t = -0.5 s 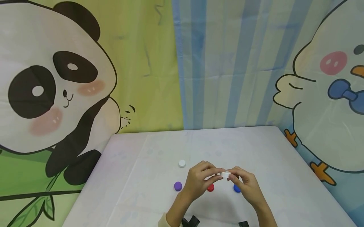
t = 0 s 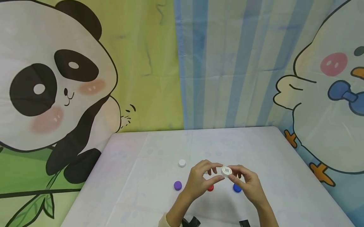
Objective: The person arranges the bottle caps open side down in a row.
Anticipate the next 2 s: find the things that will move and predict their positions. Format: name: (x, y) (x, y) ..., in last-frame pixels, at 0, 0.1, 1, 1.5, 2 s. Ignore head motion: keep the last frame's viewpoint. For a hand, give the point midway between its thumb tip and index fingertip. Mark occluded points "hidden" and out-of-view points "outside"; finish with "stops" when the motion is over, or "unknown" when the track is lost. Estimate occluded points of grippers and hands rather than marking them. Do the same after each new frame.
white bottle cap: (226, 172) (226, 172) (232, 162) (231, 168) hidden
left hand: (222, 174) (222, 174) (231, 164) (228, 170) unknown
right hand: (227, 173) (227, 174) (233, 165) (231, 171) unknown

